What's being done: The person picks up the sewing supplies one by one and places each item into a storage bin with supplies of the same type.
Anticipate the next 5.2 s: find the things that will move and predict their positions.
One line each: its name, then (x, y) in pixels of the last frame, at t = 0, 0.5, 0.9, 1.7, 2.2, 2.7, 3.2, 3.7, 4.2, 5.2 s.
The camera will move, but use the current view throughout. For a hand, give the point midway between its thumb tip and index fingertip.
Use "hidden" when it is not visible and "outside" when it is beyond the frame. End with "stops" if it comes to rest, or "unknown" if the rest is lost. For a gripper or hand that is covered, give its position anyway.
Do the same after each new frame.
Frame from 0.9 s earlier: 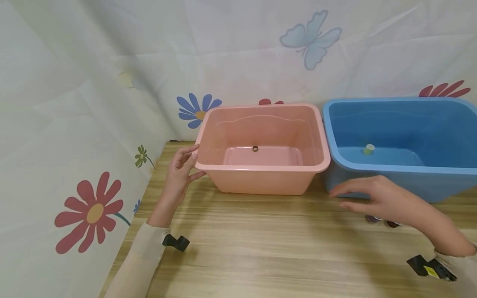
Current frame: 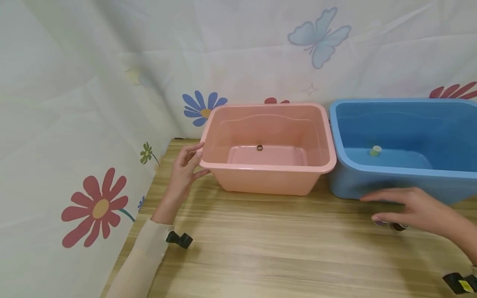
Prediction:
dark maroon thread spool: (399, 226) (399, 226) (399, 226) (399, 226) (399, 226) (402, 223) (402, 219) (402, 215) (400, 212) (399, 205)
right hand: (358, 209) (379, 215) (383, 216) (390, 220) (390, 221) (390, 222) (392, 219) (389, 213) (386, 211) (384, 204)

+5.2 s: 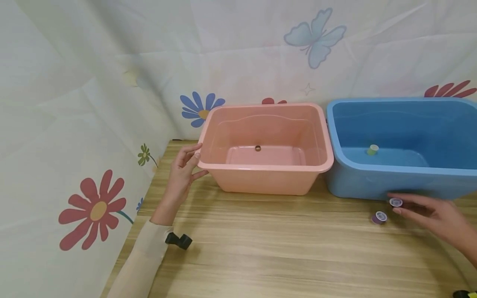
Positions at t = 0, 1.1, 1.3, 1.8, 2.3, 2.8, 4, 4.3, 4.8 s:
dark maroon thread spool: (396, 203) (392, 204) (388, 205) (387, 201) (393, 188) (394, 174) (400, 149) (401, 145) (399, 137)
right hand: (382, 202) (380, 206) (377, 206) (376, 203) (381, 189) (382, 176) (389, 151) (391, 148) (388, 140)

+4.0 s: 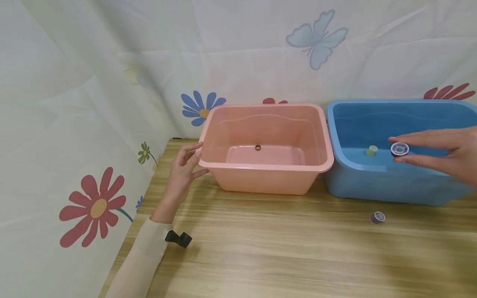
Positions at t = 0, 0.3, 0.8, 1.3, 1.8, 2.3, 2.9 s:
dark maroon thread spool: (399, 150) (400, 146) (399, 138) (393, 133) (390, 133) (388, 129) (391, 113)
right hand: (388, 152) (390, 148) (387, 141) (385, 139) (382, 138) (381, 133) (385, 118)

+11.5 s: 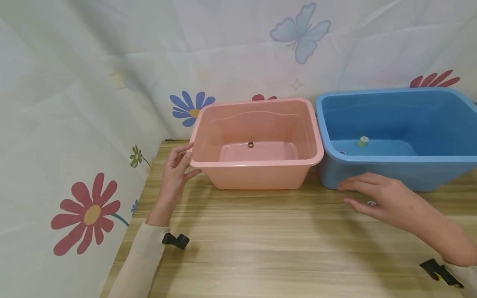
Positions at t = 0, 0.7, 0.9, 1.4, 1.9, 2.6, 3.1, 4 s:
right hand: (333, 195) (342, 204) (346, 204) (356, 204) (362, 207) (361, 208) (357, 207) (357, 201)

